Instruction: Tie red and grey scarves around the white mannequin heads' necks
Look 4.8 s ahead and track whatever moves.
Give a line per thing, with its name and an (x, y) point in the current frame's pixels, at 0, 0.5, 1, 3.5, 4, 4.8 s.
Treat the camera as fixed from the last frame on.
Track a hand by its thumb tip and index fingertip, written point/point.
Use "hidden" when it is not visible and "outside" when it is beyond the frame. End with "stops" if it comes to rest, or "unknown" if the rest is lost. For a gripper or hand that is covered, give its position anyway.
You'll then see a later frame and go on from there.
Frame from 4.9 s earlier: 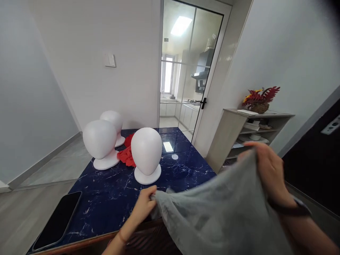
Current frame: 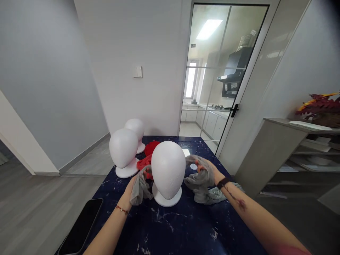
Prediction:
grey scarf: (199, 181) (191, 206) (188, 208) (173, 221) (164, 230) (171, 180)
left hand: (143, 171)/(147, 166) (158, 200)/(163, 192) (164, 200)/(169, 196) unknown
right hand: (200, 157)/(193, 159) (184, 196)/(181, 199) (179, 201)/(172, 207) (143, 200)/(144, 195) outside/(137, 254) (191, 137)/(186, 133)

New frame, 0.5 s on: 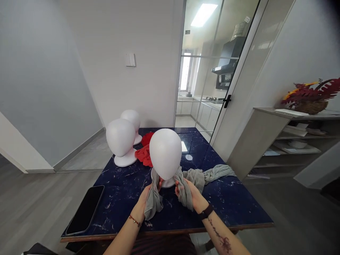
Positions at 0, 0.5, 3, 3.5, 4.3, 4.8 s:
grey scarf: (187, 186) (184, 187) (171, 197) (163, 204) (168, 163) (174, 188)
right hand: (180, 178)/(178, 180) (176, 181)/(170, 187) (143, 181)/(144, 178) (142, 230)/(140, 224) (186, 120)/(181, 118) (177, 127)/(176, 130)

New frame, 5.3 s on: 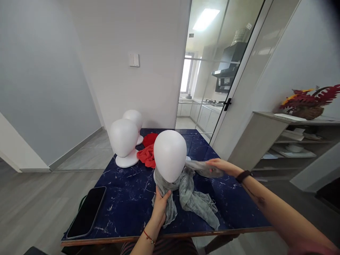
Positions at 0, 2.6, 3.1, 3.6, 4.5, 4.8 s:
grey scarf: (182, 187) (162, 167) (167, 189) (170, 188) (169, 200) (171, 197)
right hand: (206, 164)/(208, 170) (158, 112)/(154, 108) (196, 143)/(196, 145) (218, 208)/(207, 192) (176, 204)/(176, 194) (183, 194)/(181, 188)

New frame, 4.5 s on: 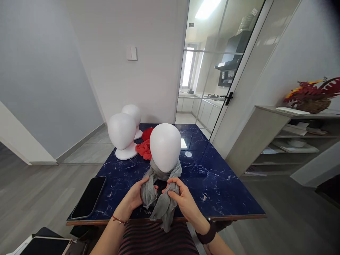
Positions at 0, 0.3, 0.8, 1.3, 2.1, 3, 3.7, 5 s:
grey scarf: (162, 188) (165, 185) (163, 183) (161, 184) (166, 182) (163, 180) stops
left hand: (151, 178)/(156, 183) (153, 188)/(157, 189) (163, 189)/(167, 194) (152, 192)/(153, 190) (154, 190)/(165, 180) (158, 180)/(151, 172) (159, 179)/(156, 178) (157, 184)/(157, 184)
right hand: (168, 191)/(168, 182) (175, 183)/(174, 178) (159, 183)/(158, 185) (164, 183)/(160, 185) unknown

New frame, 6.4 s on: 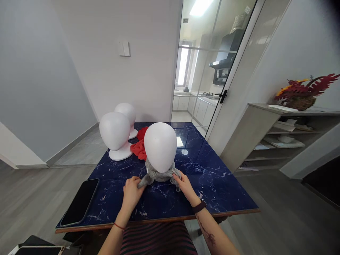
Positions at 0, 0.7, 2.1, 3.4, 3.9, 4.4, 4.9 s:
grey scarf: (160, 176) (164, 184) (161, 184) (189, 147) (187, 139) (185, 133) (185, 133)
white mannequin head: (160, 149) (160, 149) (158, 153) (192, 121) (190, 117) (188, 115) (188, 115)
left hand: (146, 184)/(146, 185) (158, 184)/(160, 191) (148, 162)/(150, 159) (172, 157)/(174, 162) unknown
right hand: (174, 173)/(171, 170) (170, 185)/(168, 184) (170, 161)/(167, 159) (197, 131)/(194, 134) unknown

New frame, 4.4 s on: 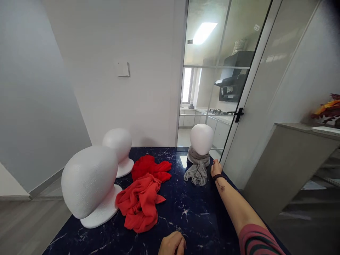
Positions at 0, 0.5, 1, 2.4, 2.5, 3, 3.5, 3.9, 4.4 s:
coral red scarf: (140, 202) (140, 202) (140, 202) (140, 202) (140, 202) (140, 202) (140, 202) (137, 204) (182, 220)
right hand: (216, 157)/(212, 159) (173, 219)/(172, 221) (165, 224)/(162, 227) (164, 219)/(164, 215) (164, 219)/(164, 216) (165, 226)/(162, 227) (160, 239)/(158, 232) (146, 231)/(144, 208) (208, 249)/(206, 243)

